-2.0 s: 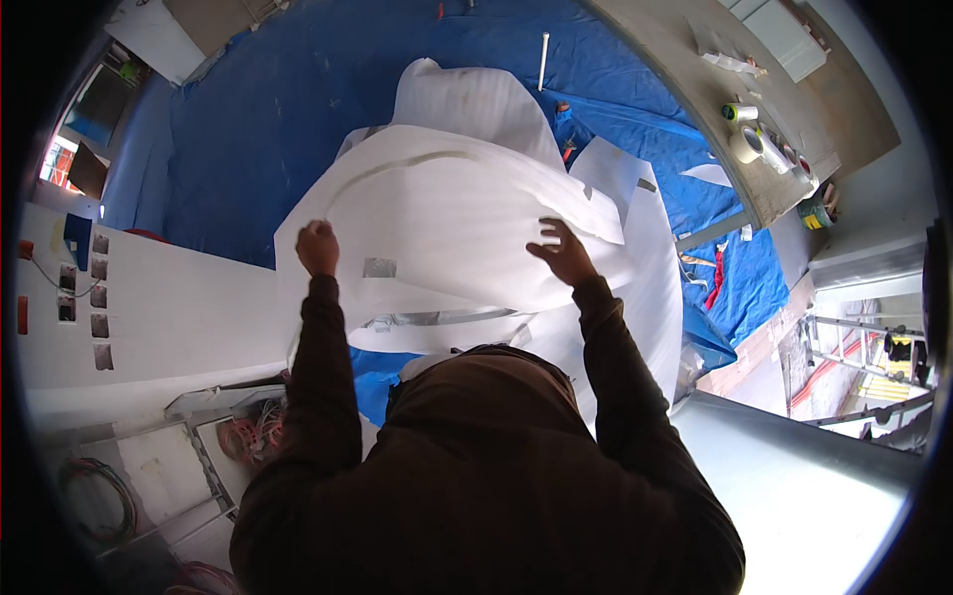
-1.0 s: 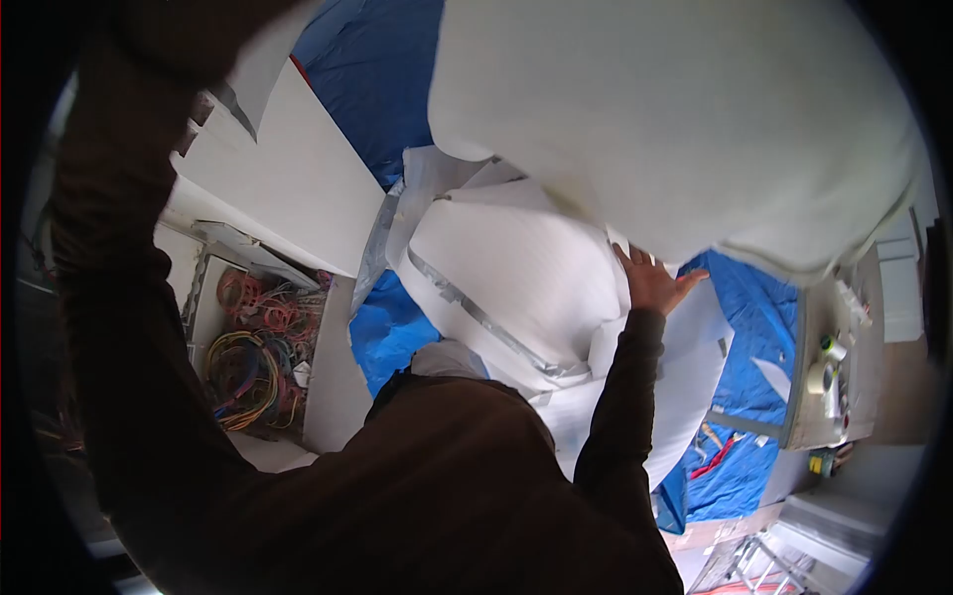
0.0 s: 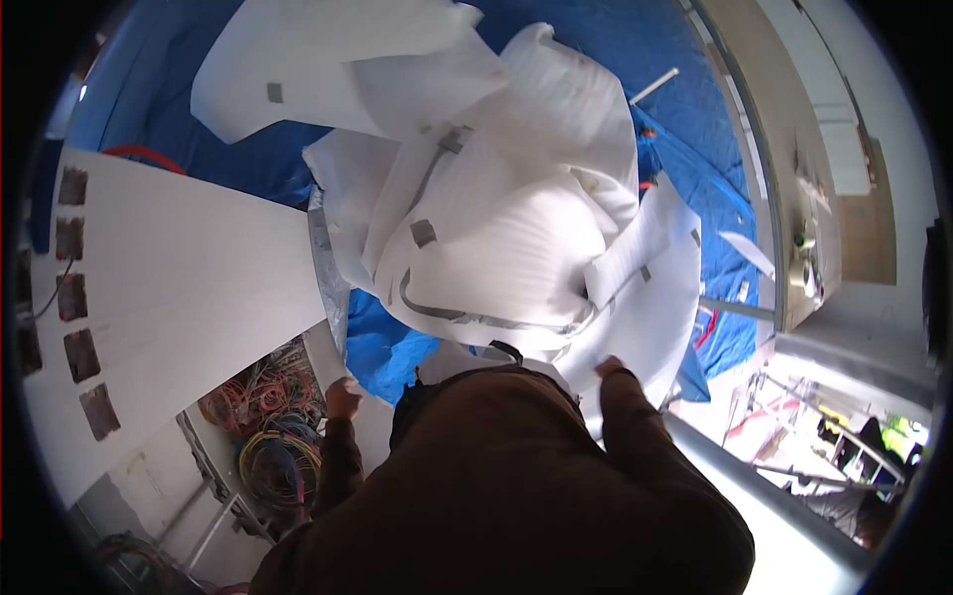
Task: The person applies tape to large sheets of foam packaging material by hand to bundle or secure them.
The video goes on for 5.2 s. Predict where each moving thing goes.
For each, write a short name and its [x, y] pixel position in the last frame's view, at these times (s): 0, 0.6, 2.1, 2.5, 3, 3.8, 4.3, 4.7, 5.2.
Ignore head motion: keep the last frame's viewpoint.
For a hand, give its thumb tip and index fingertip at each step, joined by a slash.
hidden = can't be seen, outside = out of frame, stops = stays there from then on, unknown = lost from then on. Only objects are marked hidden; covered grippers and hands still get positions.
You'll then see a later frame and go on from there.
left hand: [365, 394]/[354, 382] [442, 267]/[426, 252] [435, 525]/[434, 524] [407, 523]/[407, 522] [359, 534]/[361, 531] [288, 512]/[294, 510] [275, 493]/[278, 489] [298, 473]/[296, 470] [331, 452]/[329, 444]
right hand: [589, 370]/[595, 366] [596, 437]/[600, 432] outside outside/[219, 582] [167, 512]/[163, 505] [228, 535]/[224, 525] outside outside outside/[492, 594]

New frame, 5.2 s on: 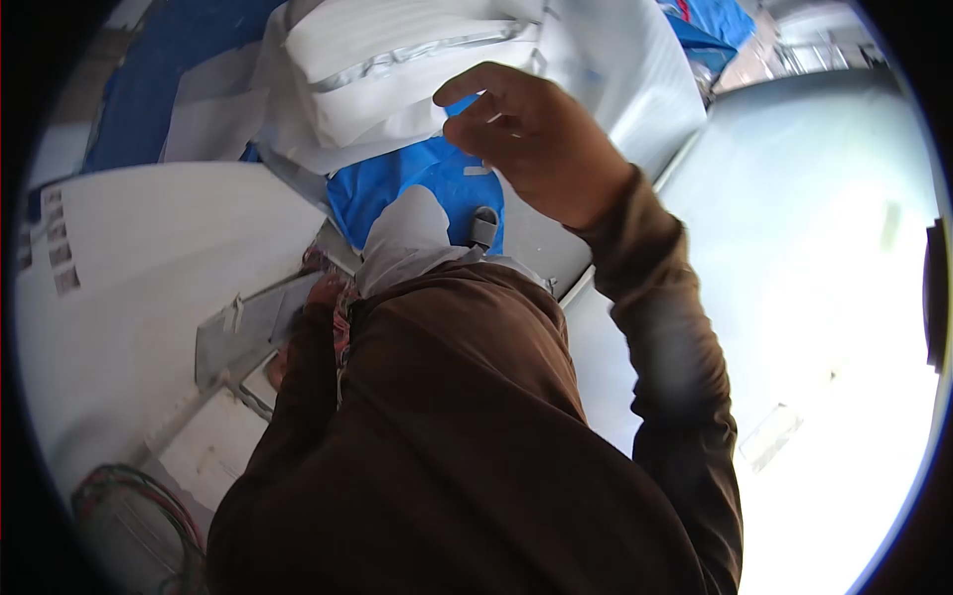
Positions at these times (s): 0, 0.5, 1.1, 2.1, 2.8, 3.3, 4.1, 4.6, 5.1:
white foam sheet with short tape pieces on its edges: [628, 74] [628, 74] [628, 74] [657, 20] hidden hidden hidden hidden outside
left hand: [343, 281]/[342, 278] [362, 240]/[357, 239] [474, 29]/[462, 30] [554, 114]/[534, 97] unknown
right hand: [455, 130]/[449, 112] [586, 251]/[587, 252] [612, 220]/[611, 226] [668, 57]/[665, 61] unknown

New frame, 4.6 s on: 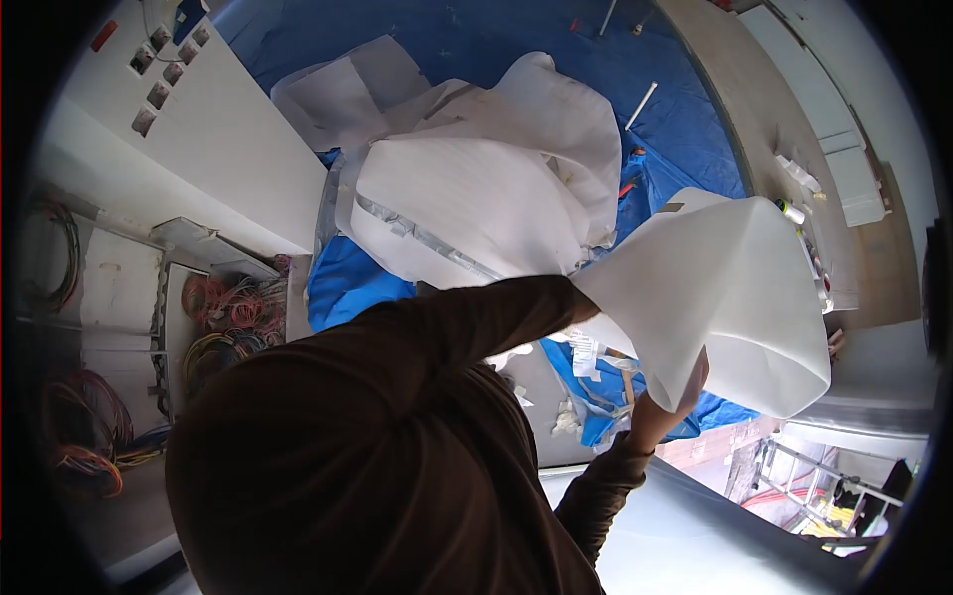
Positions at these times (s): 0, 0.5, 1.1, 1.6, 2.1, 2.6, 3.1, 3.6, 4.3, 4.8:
white foam sheet with short tape pieces on its edges: [715, 297] [468, 113] [355, 66] stops
white foam sheet with long gray tape strips: [462, 208] [462, 208] [462, 208] [497, 193] [508, 174] [505, 177] [499, 166] [468, 139] [470, 172] [487, 207]

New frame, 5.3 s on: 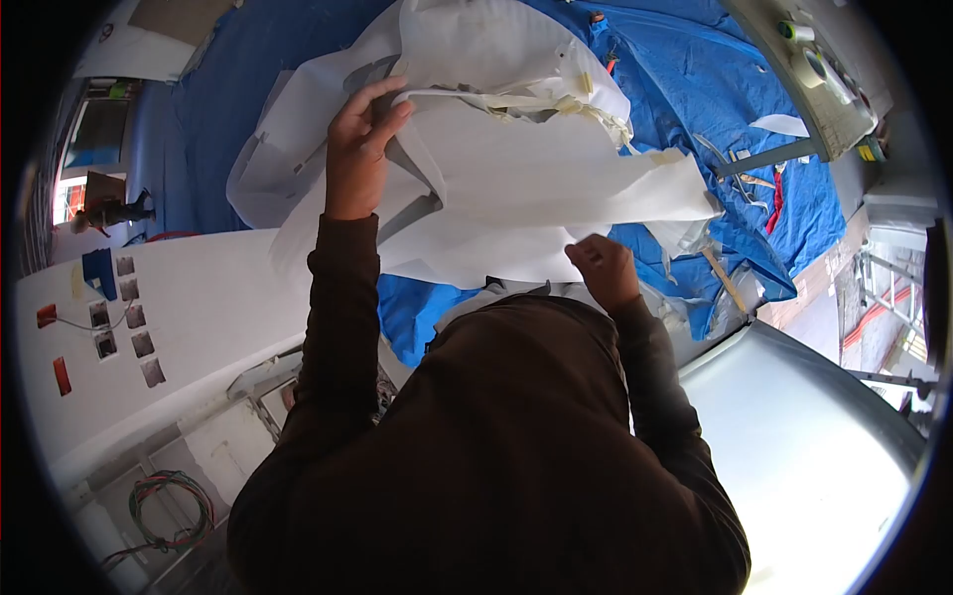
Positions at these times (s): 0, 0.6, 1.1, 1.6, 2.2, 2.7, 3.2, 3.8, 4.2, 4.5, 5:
white foam sheet with long gray tape strips: [491, 178] [391, 184] [390, 189] [368, 192] [353, 226] [335, 221] [344, 225] [379, 222] [396, 207] [413, 205] [300, 235]
left hand: [407, 108]/[404, 83] [414, 200]/[390, 143] [350, 181]/[361, 173] [306, 211]/[314, 200] [293, 245]/[293, 235] [290, 222]/[291, 213] [283, 261]/[271, 255] [247, 293]/[229, 294] [204, 289]/[197, 287] [205, 293]/[196, 300] [126, 227]/[124, 189]
right hand: [565, 251]/[571, 254] [407, 191]/[405, 175] [396, 203]/[396, 183] [414, 198]/[415, 190] [432, 222]/[439, 204] [369, 231]/[375, 216] [395, 227]/[393, 217] [519, 168]/[513, 159] [597, 133]/[597, 124] [642, 133]/[641, 125] [435, 204]/[434, 148]

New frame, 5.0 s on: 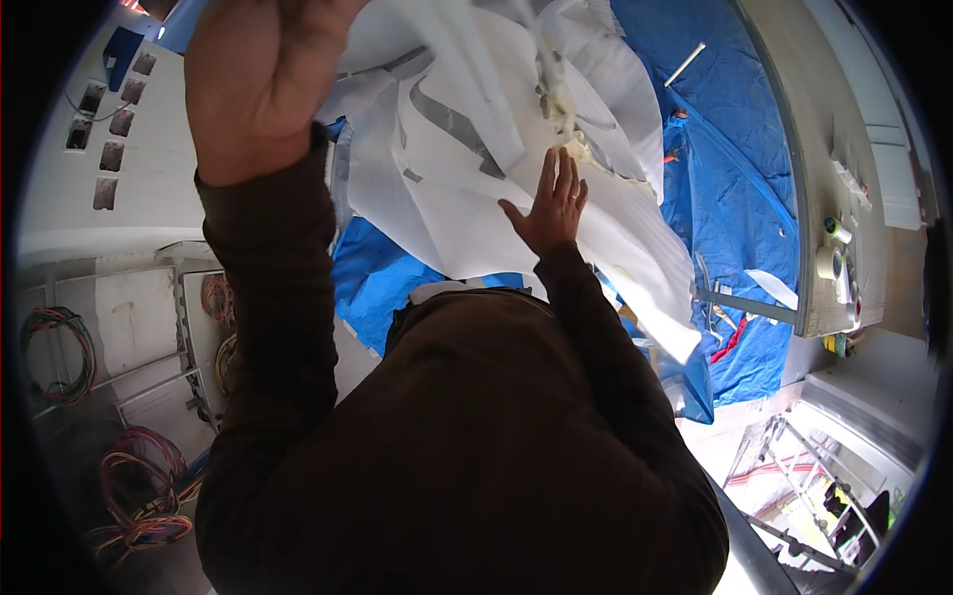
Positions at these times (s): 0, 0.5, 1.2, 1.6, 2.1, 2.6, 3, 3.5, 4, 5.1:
white foam sheet with long gray tape strips: [506, 171] [473, 152] [505, 157] [515, 166] [516, 172] [516, 182] [525, 179] [552, 172] [551, 158] [541, 171]
left hand: outside [212, 34]/[199, 36] [482, 195]/[479, 183] [480, 185]/[477, 177] [461, 182]/[450, 186] [432, 157]/[420, 159] [480, 157]/[484, 161] [520, 159]/[511, 156] [513, 187]/[510, 163] [502, 187]/[506, 172]
right hand: [513, 200]/[551, 154] [489, 168]/[495, 165] [499, 196]/[511, 193] [521, 195]/[527, 194] [525, 204]/[536, 190] [553, 210]/[564, 196] [558, 210]/[569, 202] [534, 190]/[550, 158] [528, 181]/[534, 168] [526, 194]/[532, 190]

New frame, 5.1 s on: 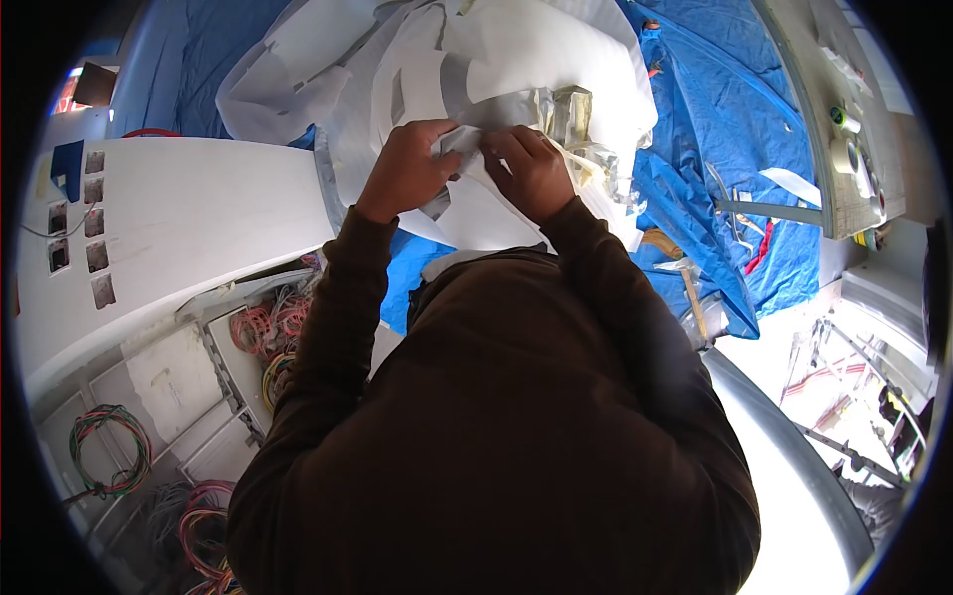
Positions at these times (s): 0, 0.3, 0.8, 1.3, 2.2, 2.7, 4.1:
white foam sheet with long gray tape strips: [499, 126] [497, 129] [501, 121] [489, 135] [489, 127] [534, 143] [477, 139]
left hand: [461, 157]/[462, 139] [460, 149]/[460, 128] [484, 153]/[473, 139] [436, 144]/[425, 150] [454, 106]/[432, 112] [460, 120]/[454, 122] [528, 140]/[528, 154]
right hand: [490, 156]/[494, 151] [482, 154]/[497, 134] [494, 134]/[498, 124] [500, 141]/[498, 130] [564, 230]/[553, 198] [603, 264]/[625, 242] [557, 181]/[554, 189]

